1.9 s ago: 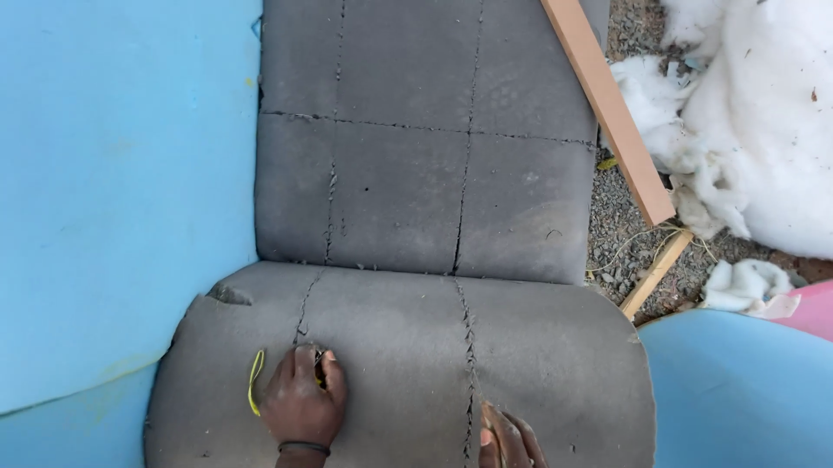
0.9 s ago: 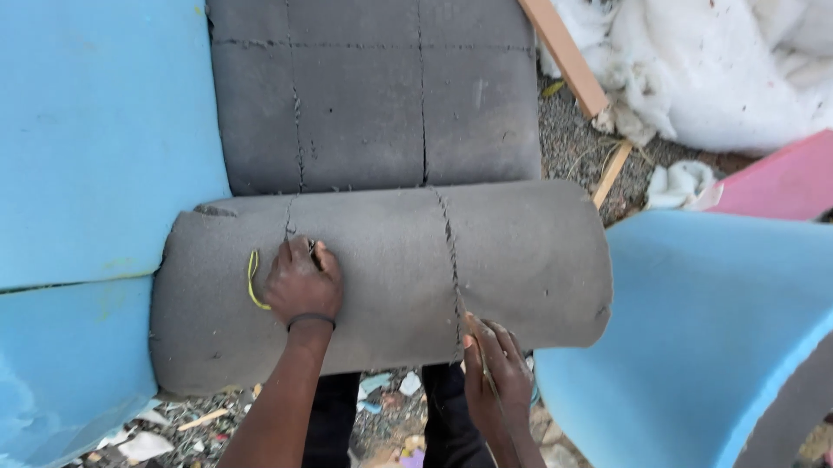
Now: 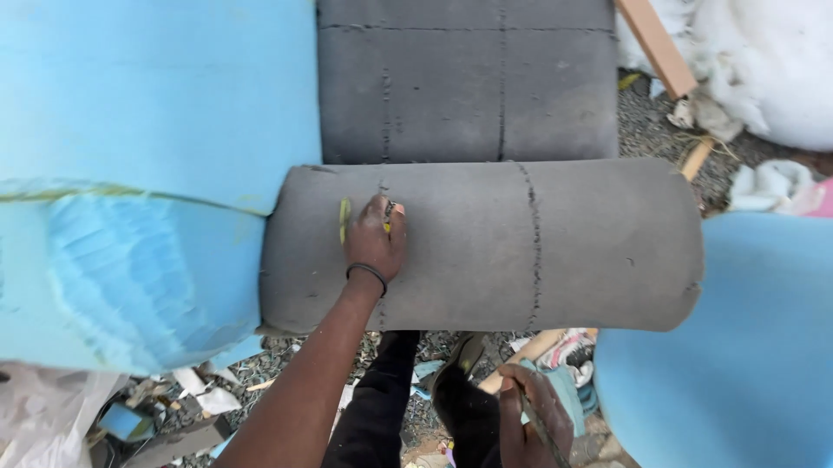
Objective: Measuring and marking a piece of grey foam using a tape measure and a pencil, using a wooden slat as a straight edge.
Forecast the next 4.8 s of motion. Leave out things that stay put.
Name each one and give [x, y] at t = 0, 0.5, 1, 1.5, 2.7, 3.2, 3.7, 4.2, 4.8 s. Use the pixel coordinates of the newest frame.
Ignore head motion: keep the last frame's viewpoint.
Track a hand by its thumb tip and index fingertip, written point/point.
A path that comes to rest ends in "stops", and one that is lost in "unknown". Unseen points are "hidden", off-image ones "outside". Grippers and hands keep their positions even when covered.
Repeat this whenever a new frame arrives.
yellow tape measure: [388, 221] [354, 365] [352, 414] hidden outside outside outside outside outside
thin metal blade: [536, 419] [498, 451] outside outside outside outside outside outside outside
left hand: [399, 207]/[390, 210] [362, 356]/[354, 338] [352, 413]/[349, 390] [264, 455]/[271, 427] outside outside outside outside outside/[311, 462]
right hand: [511, 379]/[501, 370] [489, 462]/[486, 421] outside outside outside outside outside outside outside

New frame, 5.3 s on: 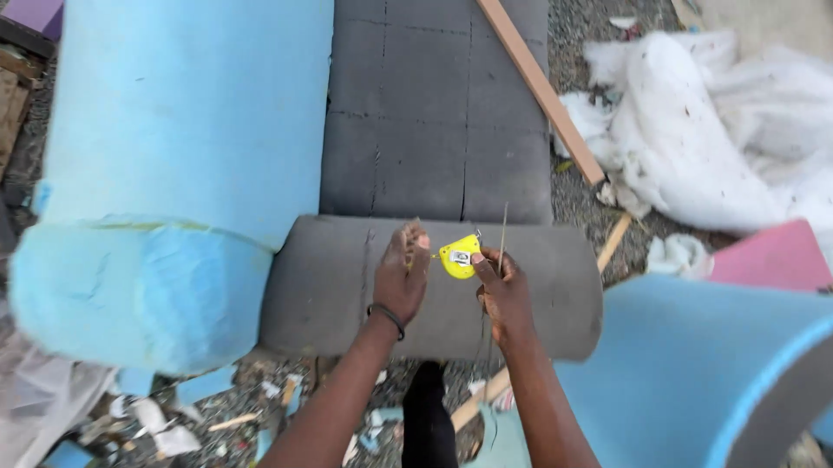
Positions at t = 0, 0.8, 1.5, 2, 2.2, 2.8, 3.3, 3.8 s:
yellow tape measure: [459, 257] [475, 184] [475, 184] [475, 184] [475, 184] hidden hidden hidden
thin metal blade: [501, 254] [536, 136] [555, 180] [480, 405] [439, 456] [446, 457] outside outside
long flat wooden slat: [527, 68] [527, 68] [594, 132] [495, 263] [464, 297] [455, 375] [450, 418] [460, 411]
left hand: [426, 245]/[418, 225] [509, 221]/[489, 217] [509, 212]/[491, 219] [463, 212]/[483, 228] [449, 234]/[453, 228] [503, 406]/[490, 377] [511, 460]/[493, 434] [497, 427]/[482, 416]
right hand: [476, 253]/[475, 253] [517, 150]/[537, 142] [546, 210]/[566, 190] [453, 437]/[491, 405] outside/[447, 463] [442, 459]/[449, 450] outside outside

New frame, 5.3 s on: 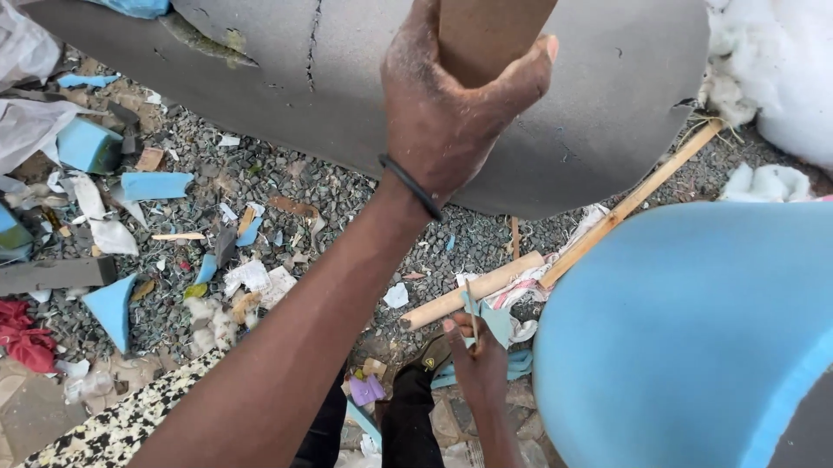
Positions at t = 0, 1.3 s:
long flat wooden slat: [492, 29] [516, 33]
left hand: [551, 53]/outside [594, 28]/[557, 9]
right hand: [451, 324]/[456, 318] [445, 302]/[445, 301]

